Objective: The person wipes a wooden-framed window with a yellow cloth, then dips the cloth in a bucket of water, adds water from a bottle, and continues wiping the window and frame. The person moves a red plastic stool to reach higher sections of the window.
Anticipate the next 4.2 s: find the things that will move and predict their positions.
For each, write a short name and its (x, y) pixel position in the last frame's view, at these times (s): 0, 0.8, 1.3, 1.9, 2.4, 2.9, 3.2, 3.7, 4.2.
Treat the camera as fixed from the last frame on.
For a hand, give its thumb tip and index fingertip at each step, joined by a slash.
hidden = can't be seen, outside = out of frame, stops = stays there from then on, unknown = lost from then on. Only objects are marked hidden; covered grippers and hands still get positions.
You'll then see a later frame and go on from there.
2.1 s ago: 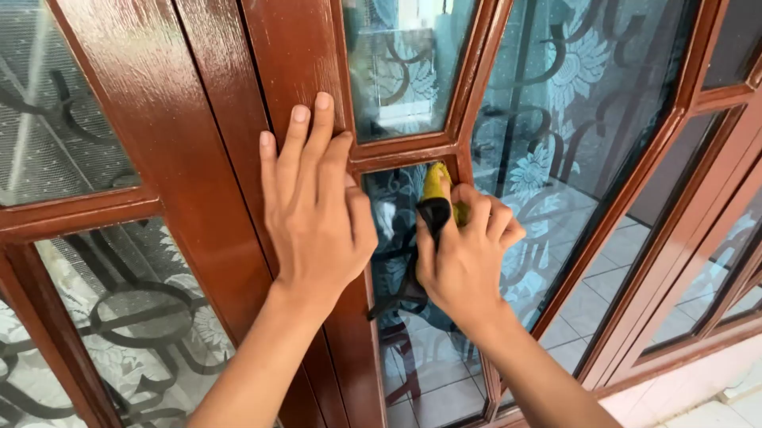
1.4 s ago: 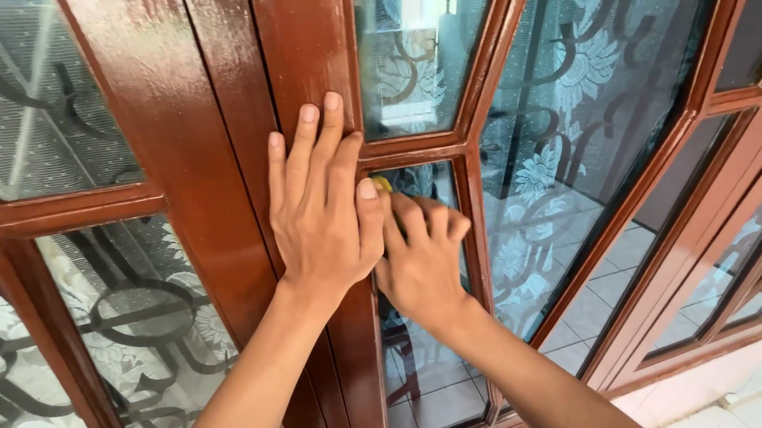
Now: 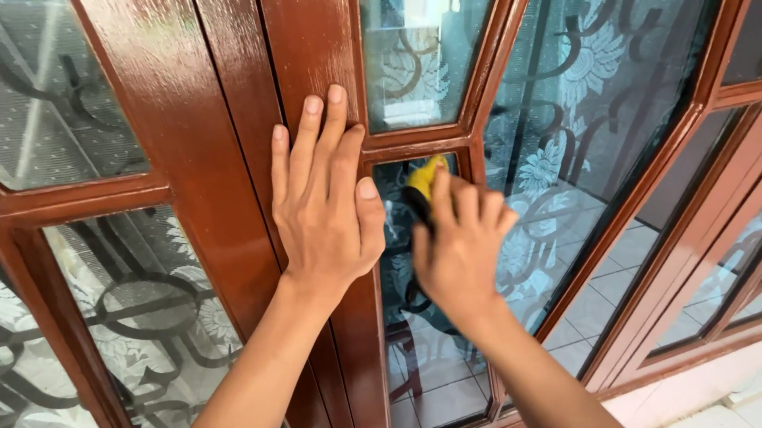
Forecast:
yellow and black cloth: (424, 185) (394, 226) (406, 326) (400, 345) (394, 330) (380, 324) (374, 348) (384, 333) (389, 295)
left hand: (366, 183)/(364, 131) (367, 187)/(369, 136) (358, 185)/(360, 129) (382, 194)/(380, 155) (389, 347)/(408, 354) (371, 327)/(378, 332) (368, 357)/(365, 359) (369, 354)/(375, 365) (390, 305)/(385, 328)
right hand: (420, 220)/(440, 170) (394, 254)/(394, 204) (404, 343)/(417, 297) (399, 353)/(432, 318) (412, 313)/(435, 307) (398, 314)/(408, 321) (399, 338)/(406, 353) (390, 336)/(409, 332) (401, 292)/(416, 283)

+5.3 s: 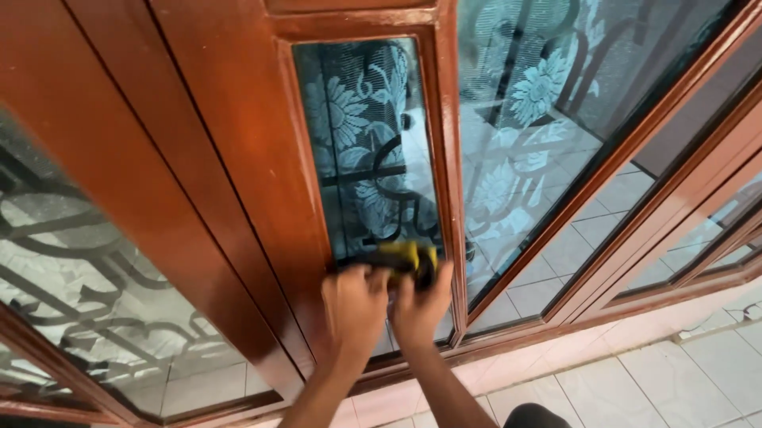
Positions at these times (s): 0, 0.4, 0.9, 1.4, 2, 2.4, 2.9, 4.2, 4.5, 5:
yellow and black cloth: (395, 260) (394, 211) (399, 115) (396, 229) (388, 237) (412, 76) (377, 235) (428, 318) (387, 335) (466, 293)
left hand: (384, 270)/(374, 284) (387, 221)/(379, 237) (382, 119)/(373, 149) (380, 232)/(374, 241) (368, 245)/(363, 257) (398, 69)/(381, 102) (360, 257)/(355, 267) (359, 353)/(372, 335) (357, 358)/(362, 356) (440, 305)/(452, 294)
right hand: (411, 277)/(421, 272) (410, 213)/(428, 209) (412, 120)/(437, 134) (405, 241)/(425, 230) (399, 252)/(417, 255) (422, 85)/(446, 96) (369, 245)/(397, 236) (430, 334)/(434, 327) (385, 352)/(382, 343) (460, 301)/(461, 304)

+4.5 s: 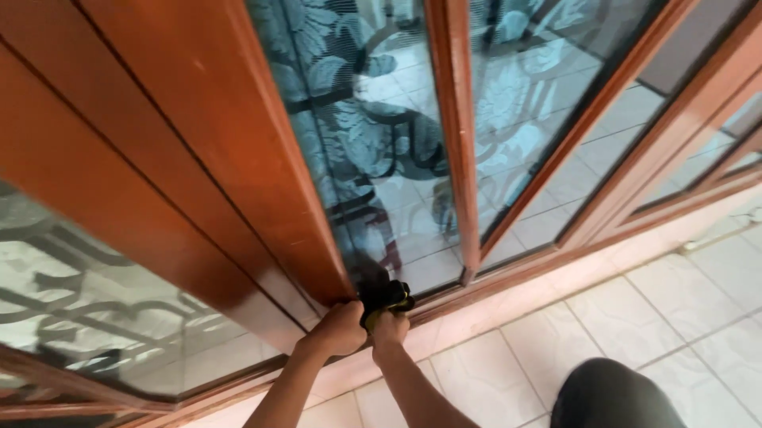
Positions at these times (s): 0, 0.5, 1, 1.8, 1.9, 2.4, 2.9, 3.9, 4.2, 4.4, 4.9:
yellow and black cloth: (386, 301) (468, 252) (556, 194) (686, 59) outside outside outside outside outside outside (712, 20)
left hand: (352, 331)/(358, 329) (440, 269)/(453, 256) (575, 192)/(584, 172) (663, 5)/outside (653, 8)/outside outside (639, 2)/outside outside outside outside outside
right hand: (385, 319)/(382, 310) (462, 262)/(464, 265) (528, 201)/(547, 186) (644, 93)/(653, 77) outside outside outside outside outside (712, 27)/(711, 18) (693, 41)/(685, 19)

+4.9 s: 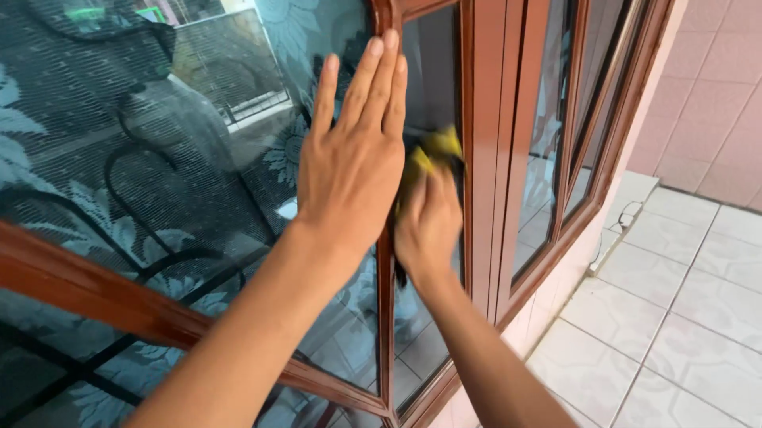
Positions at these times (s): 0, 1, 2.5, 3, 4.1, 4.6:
yellow and black cloth: (431, 160) (440, 355) (455, 170) (457, 110) (452, 155) (447, 224)
left hand: (382, 130)/(402, 55) (418, 305)/(442, 263) (426, 215)/(430, 165) (401, 202)/(433, 104) (384, 272)/(402, 190) (368, 267)/(372, 208)
right hand: (425, 178)/(418, 162) (446, 370)/(443, 356) (440, 193)/(441, 191) (451, 156)/(445, 156) (425, 201)/(425, 145) (435, 258)/(421, 224)

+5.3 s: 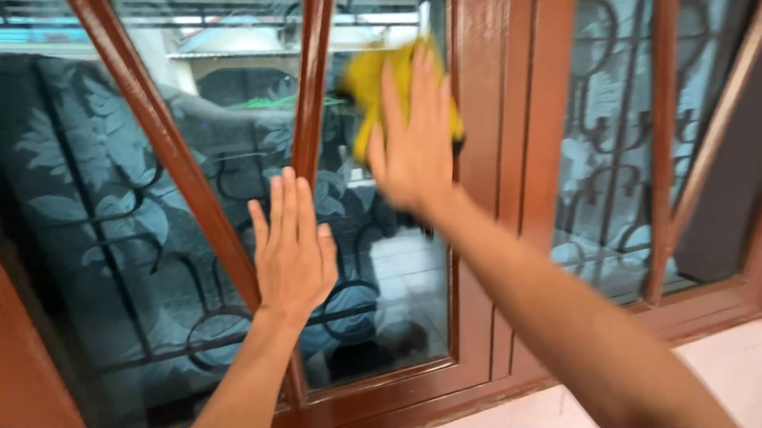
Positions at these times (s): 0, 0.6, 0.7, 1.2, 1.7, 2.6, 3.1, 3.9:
yellow and black cloth: (399, 101) (414, 174) (415, 109) (353, 244) (331, 357) (442, 391) (415, 416) (451, 395)
left hand: (323, 228)/(301, 181) (339, 232)/(305, 183) (340, 233)/(305, 182) (305, 235)/(304, 190) (314, 257)/(300, 211) (344, 354)/(321, 308) (352, 357)/(313, 314) (343, 363)/(317, 310)
right hand: (370, 120)/(387, 56) (385, 193)/(418, 151) (384, 125)/(415, 75) (314, 277)/(323, 234) (310, 392)/(305, 346) (438, 412)/(439, 387) (419, 425)/(418, 396) (451, 405)/(457, 386)

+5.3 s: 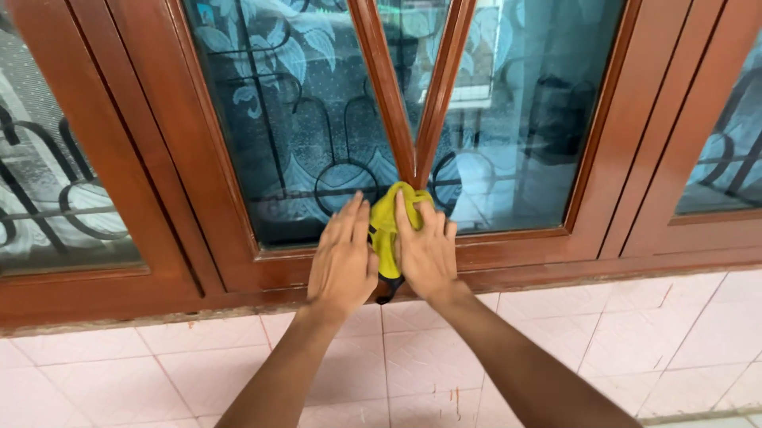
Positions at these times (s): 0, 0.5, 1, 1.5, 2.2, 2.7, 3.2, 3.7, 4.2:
yellow and black cloth: (395, 226) (384, 177) (345, 237) (342, 269) (422, 262) (321, 273) (372, 289) (394, 287) (581, 269)
left hand: (370, 252)/(368, 202) (330, 256)/(317, 225) (281, 245)/(242, 215) (280, 248)/(258, 212) (291, 244)/(261, 216) (301, 250)/(261, 227) (301, 259)/(279, 229) (364, 274)/(349, 233) (436, 270)/(437, 229)
right hand: (400, 231)/(396, 192) (390, 180)/(381, 144) (358, 245)/(324, 222) (358, 287)/(340, 259) (436, 280)/(422, 259) (325, 287)/(315, 277) (371, 299)/(374, 291) (402, 300)/(391, 286) (555, 284)/(588, 249)

